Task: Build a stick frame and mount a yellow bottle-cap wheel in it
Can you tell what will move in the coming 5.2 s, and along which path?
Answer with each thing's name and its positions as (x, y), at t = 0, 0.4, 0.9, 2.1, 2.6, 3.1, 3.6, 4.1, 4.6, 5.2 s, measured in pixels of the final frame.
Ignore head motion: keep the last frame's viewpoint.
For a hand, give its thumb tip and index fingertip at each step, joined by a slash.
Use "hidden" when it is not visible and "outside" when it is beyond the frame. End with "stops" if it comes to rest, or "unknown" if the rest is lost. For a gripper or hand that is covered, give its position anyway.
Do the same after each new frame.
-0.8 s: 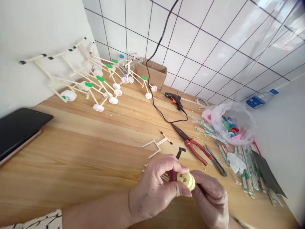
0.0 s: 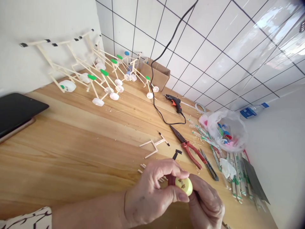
yellow bottle-cap wheel: (184, 185) (185, 185) (183, 182) (183, 175) (178, 176) (178, 177) (179, 177) (178, 164) (180, 169) (182, 172)
left hand: (190, 197)/(190, 184) (191, 201)/(189, 184) (189, 196)/(188, 181) (189, 187)/(184, 169) (182, 184)/(180, 172) (183, 187)/(181, 173) (186, 190)/(181, 177) (181, 163)/(179, 161) (187, 168)/(184, 166) (184, 174)/(183, 168)
right hand: (185, 188)/(181, 183) (185, 183)/(181, 182) (184, 183)/(179, 186) (190, 180)/(186, 185) (184, 180)/(182, 191) (180, 178)/(181, 191) (183, 181)/(183, 193) (186, 171)/(183, 168) (178, 175)/(182, 166) (183, 180)/(184, 169)

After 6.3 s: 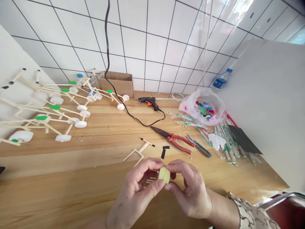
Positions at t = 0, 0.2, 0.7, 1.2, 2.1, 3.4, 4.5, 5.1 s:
yellow bottle-cap wheel: (164, 175) (164, 175) (164, 173) (163, 174) (162, 172) (161, 164) (162, 166) (160, 163)
left hand: (164, 178)/(165, 170) (164, 178)/(165, 171) (164, 177)/(164, 170) (164, 178)/(163, 174) (165, 177)/(161, 170) (163, 164)/(164, 161) (162, 171)/(164, 161) (161, 167)/(163, 157)
right hand: (166, 183)/(167, 172) (166, 183)/(166, 172) (168, 181)/(167, 171) (168, 182)/(165, 173) (167, 179)/(163, 170) (161, 168)/(161, 165) (163, 171)/(160, 167) (165, 173)/(162, 161)

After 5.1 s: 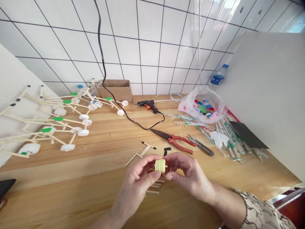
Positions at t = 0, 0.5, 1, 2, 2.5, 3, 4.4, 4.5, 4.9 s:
yellow bottle-cap wheel: (160, 166) (162, 170) (163, 171) (162, 169) (167, 161) (163, 166) (166, 173) stops
left hand: (162, 169)/(163, 159) (165, 174)/(164, 165) (166, 178)/(164, 166) (165, 173)/(165, 163) (156, 165)/(156, 164) (158, 165)/(159, 171) (164, 170)/(163, 177) (164, 171)/(164, 176) (165, 173)/(163, 176)
right hand: (165, 176)/(162, 164) (169, 168)/(171, 175) (170, 168)/(173, 176) (167, 168)/(171, 174) (171, 157)/(174, 163) (168, 160)/(172, 169) (160, 182)/(159, 170) stops

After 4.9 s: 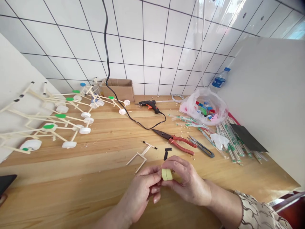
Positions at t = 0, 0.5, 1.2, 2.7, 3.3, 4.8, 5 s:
yellow bottle-cap wheel: (167, 174) (164, 166) (165, 169) (156, 162) (160, 174) (165, 171) (166, 171)
left hand: (166, 173)/(164, 176) (162, 165)/(161, 174) (167, 174)/(164, 159) (161, 166)/(157, 160) (169, 176)/(161, 168) (136, 154)/(140, 156) (136, 154)/(140, 156)
right hand: (162, 182)/(161, 170) (171, 175)/(170, 158) (171, 167)/(171, 173) (168, 179)/(166, 160) (161, 184)/(159, 169) (165, 178)/(159, 169) (167, 179)/(160, 168)

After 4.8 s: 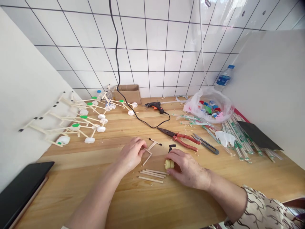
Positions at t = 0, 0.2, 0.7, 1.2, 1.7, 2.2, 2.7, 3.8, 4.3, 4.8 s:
left hand: (143, 149)/(146, 151) (143, 149)/(146, 151) (154, 154)/(155, 153) (165, 167)/(171, 164) (160, 168)/(166, 172) (166, 171)/(169, 162) (140, 145)/(143, 147) (145, 147)/(147, 152) (145, 147)/(148, 152) (144, 146)/(144, 152)
right hand: (169, 170)/(164, 162) (171, 171)/(164, 161) (174, 171)/(168, 158) (173, 169)/(171, 164) (172, 170)/(169, 166) (173, 169)/(169, 163) (171, 166)/(171, 159) (172, 165)/(169, 160) stops

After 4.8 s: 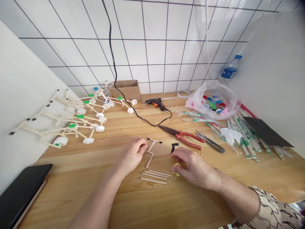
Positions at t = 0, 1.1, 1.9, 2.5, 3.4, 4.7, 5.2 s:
wooden stick fork frame with black-tipped handlebar: (149, 151) (152, 150) (167, 154) (166, 156) (166, 166) (168, 167) (168, 168)
left hand: (145, 145)/(146, 152) (149, 148)/(147, 152) (162, 153)/(163, 156) (162, 154)/(161, 161) (168, 159)/(170, 164) (171, 163)/(171, 170) (171, 163)/(172, 170)
right hand: (175, 167)/(172, 163) (173, 162)/(171, 157) (171, 156)/(172, 163) (175, 153)/(174, 152) (172, 153)/(174, 164) (173, 157)/(174, 167) (173, 158)/(175, 167)

